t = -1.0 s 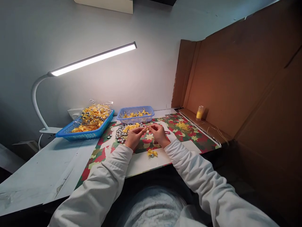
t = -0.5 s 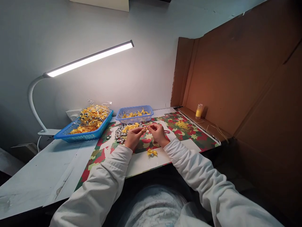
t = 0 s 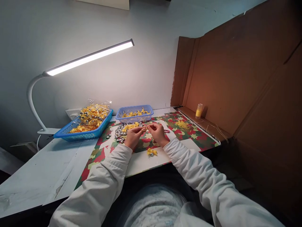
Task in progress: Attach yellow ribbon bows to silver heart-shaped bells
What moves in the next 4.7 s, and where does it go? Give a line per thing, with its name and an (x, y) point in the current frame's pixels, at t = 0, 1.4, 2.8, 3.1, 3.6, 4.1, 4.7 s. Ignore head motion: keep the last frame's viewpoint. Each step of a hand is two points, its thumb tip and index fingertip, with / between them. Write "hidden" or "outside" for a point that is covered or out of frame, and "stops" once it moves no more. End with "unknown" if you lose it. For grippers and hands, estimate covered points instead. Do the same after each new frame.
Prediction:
yellow ribbon bow with silver bell: (152, 152) (152, 152) (144, 128) stops
left hand: (147, 129)/(147, 129) (149, 134)/(148, 134) (147, 131)/(145, 131) (148, 132)/(146, 130) (147, 131)/(145, 132) (147, 132)/(144, 136) (148, 133)/(143, 137)

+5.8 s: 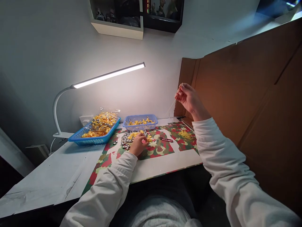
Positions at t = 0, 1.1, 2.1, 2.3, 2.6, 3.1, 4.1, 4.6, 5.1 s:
yellow ribbon bow with silver bell: (147, 139) (136, 128) (137, 128) (141, 130) (145, 134) (148, 135) stops
needle with yellow thread: (175, 99) (189, 140) (159, 131) (156, 128) (149, 135) (151, 136) stops
left hand: (148, 142)/(147, 144) (136, 129)/(134, 130) (138, 129)/(134, 130) unknown
right hand: (177, 83)/(180, 89) (194, 143)/(194, 145) (162, 135)/(159, 134) (157, 130)/(156, 133) (151, 138)/(150, 139) (153, 139)/(152, 140) stops

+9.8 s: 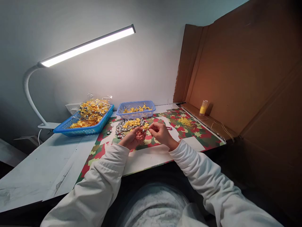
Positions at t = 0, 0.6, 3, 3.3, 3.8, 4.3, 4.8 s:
needle with yellow thread: (148, 128) (148, 129) (148, 126) (147, 127) (147, 127) (147, 127) (154, 120)
right hand: (149, 130)/(150, 132) (150, 131)/(150, 133) (149, 128)/(148, 130) (148, 129)/(148, 131) (148, 128)/(148, 129) (147, 128)/(145, 129) (161, 115)/(159, 117)

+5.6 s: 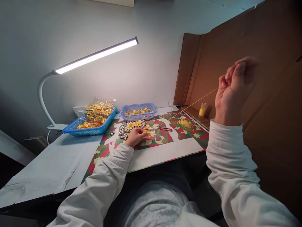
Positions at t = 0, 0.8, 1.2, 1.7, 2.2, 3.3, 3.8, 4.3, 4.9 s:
needle with yellow thread: (218, 88) (152, 130) (152, 133) stops
left hand: (149, 133)/(144, 136) (151, 131)/(148, 130) (151, 132)/(148, 131) (151, 133)/(147, 133) stops
right hand: (240, 60)/(239, 66) (153, 133)/(152, 132) (153, 134)/(153, 137) stops

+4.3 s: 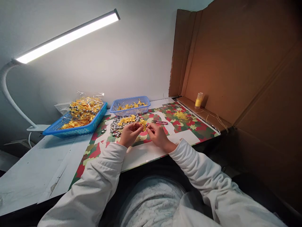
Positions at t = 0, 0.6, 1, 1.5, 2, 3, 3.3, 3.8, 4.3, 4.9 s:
yellow ribbon bow with silver bell: (144, 125) (144, 126) (144, 126) (144, 125) (143, 125) (142, 130) (143, 130) (144, 130) (141, 129) (142, 131)
needle with yellow thread: (146, 128) (146, 128) (146, 128) (146, 126) (146, 127) (145, 129) (145, 128) (145, 127) (151, 117) (190, 58)
left hand: (145, 127)/(142, 130) (144, 127)/(141, 131) (144, 129)/(142, 132) (146, 128)/(143, 129) (146, 126)/(143, 130) (144, 131)/(143, 135) (145, 131)/(143, 135) (145, 130)/(144, 134) (140, 130)/(138, 134) (141, 132)/(138, 134)
right hand: (147, 129)/(147, 132) (146, 129)/(147, 132) (146, 129)/(146, 132) (147, 127)/(147, 130) (147, 129)/(147, 132) (147, 129)/(146, 131) (147, 128)/(146, 131) (147, 128)/(146, 129) (155, 113)/(155, 115) (204, 31)/(201, 37)

